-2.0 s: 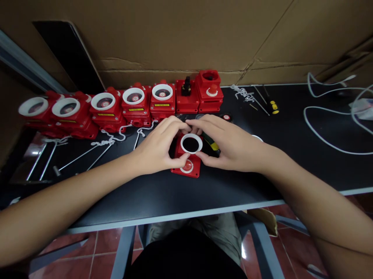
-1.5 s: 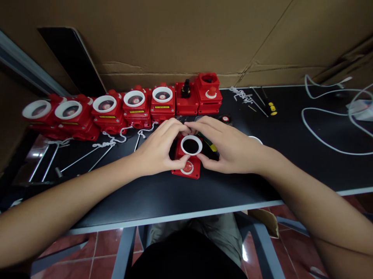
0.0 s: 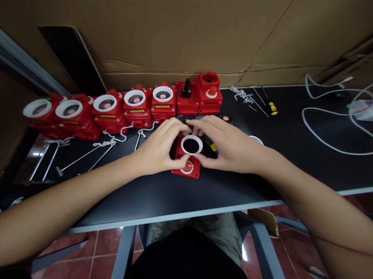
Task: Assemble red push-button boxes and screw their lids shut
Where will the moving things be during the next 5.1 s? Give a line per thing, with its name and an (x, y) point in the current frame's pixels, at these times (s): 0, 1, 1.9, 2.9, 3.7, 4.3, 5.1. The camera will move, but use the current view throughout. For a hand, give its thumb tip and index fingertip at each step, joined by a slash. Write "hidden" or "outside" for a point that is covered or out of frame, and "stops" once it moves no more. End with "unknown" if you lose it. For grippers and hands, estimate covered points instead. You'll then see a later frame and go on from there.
red box lid with white ring: (188, 157) (189, 156) (189, 156) (174, 145) (164, 150) (168, 157) (169, 158)
red box base with switch: (187, 98) (187, 98) (187, 98) (191, 104) (190, 149) (200, 153) (200, 153)
black pad with red-white button: (226, 119) (226, 119) (226, 119) (226, 119) (226, 119) (225, 119) (218, 123)
black pad with red-white button: hidden hidden hidden hidden (227, 121) (225, 122) (218, 124)
left hand: (186, 154)/(189, 138) (186, 154)/(190, 138) (186, 154)/(191, 137) (166, 131)/(175, 135) (158, 133)/(165, 128) (172, 138)/(184, 136) (184, 141)/(185, 143)
right hand: (193, 157)/(183, 127) (195, 156)/(183, 127) (193, 157)/(184, 125) (198, 116)/(192, 116) (201, 170)/(201, 175) (231, 113)/(226, 114) (212, 124)/(214, 123)

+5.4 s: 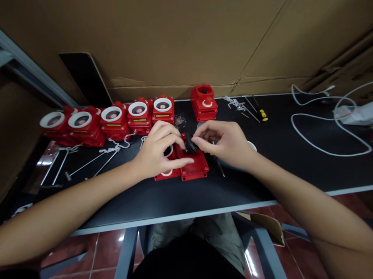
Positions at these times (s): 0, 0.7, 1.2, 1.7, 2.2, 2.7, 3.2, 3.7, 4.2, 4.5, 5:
black pad with red-white button: (191, 143) (191, 143) (191, 141) (209, 112) (194, 142) (192, 143) (192, 143) (193, 144) (193, 143) (192, 144) (194, 141)
black pad with red-white button: (190, 145) (189, 144) (188, 141) (182, 127) stops
left hand: (194, 161)/(183, 150) (183, 148)/(179, 155) (183, 151)/(177, 156) (167, 127)/(162, 125) (174, 140)/(181, 141) (176, 144)/(182, 139) (182, 147)/(185, 140) (185, 148)/(187, 140) (185, 147)/(183, 147) (185, 147)/(182, 149) (178, 138)/(179, 140)
right hand: (187, 145)/(194, 143) (191, 148)/(197, 143) (193, 151)/(195, 148) (217, 117)/(219, 120) (199, 145)/(201, 144) (198, 145)/(192, 137) (196, 148)/(193, 141) (193, 152)/(192, 140) (193, 154)/(191, 137) (193, 154)/(191, 140) (208, 121)/(211, 122)

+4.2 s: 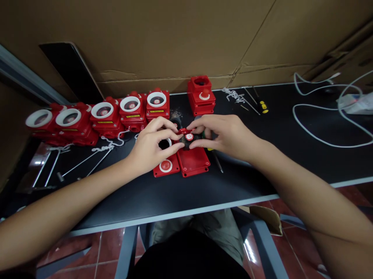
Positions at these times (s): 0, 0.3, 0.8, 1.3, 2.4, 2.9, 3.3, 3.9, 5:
green and yellow screwdriver: (210, 146) (210, 146) (210, 146) (210, 146) (210, 144) (226, 141) stops
clear round disc: (200, 119) (200, 119) (200, 119) (200, 119) (200, 119) (200, 119) (202, 121) (217, 115) (191, 136)
left hand: (181, 143)/(179, 143) (181, 142)/(178, 145) (173, 134)/(174, 136) (173, 140)/(182, 139) (177, 147)/(191, 145) (176, 145)/(188, 144) (173, 141)/(177, 130) (181, 146)/(178, 131) (184, 148)/(179, 133)
right hand: (189, 151)/(187, 132) (189, 150)/(187, 135) (204, 115)/(208, 116) (200, 134)/(194, 130) (201, 133)/(198, 122) (210, 126)/(209, 119) (200, 126)/(207, 118) (205, 120)/(207, 116) (196, 144)/(191, 132)

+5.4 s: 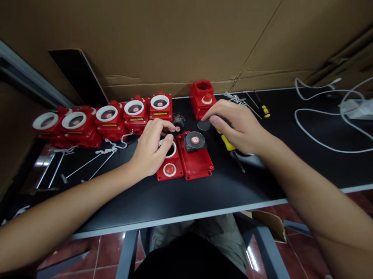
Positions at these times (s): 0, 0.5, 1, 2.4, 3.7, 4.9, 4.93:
red box lid with white ring: (169, 160) (169, 160) (168, 160) (203, 150) (198, 150) stops
left hand: (171, 134)/(174, 133) (173, 135)/(175, 137) (167, 142)/(172, 131) (197, 153)/(191, 117) (187, 152)/(185, 132) (171, 152)/(173, 134) (173, 154)/(174, 133)
right hand: (209, 118)/(202, 126) (206, 118)/(204, 127) (210, 114)/(210, 116) (204, 154)/(195, 126) (202, 153)/(193, 132) (215, 134)/(206, 132) (214, 136)/(203, 133)

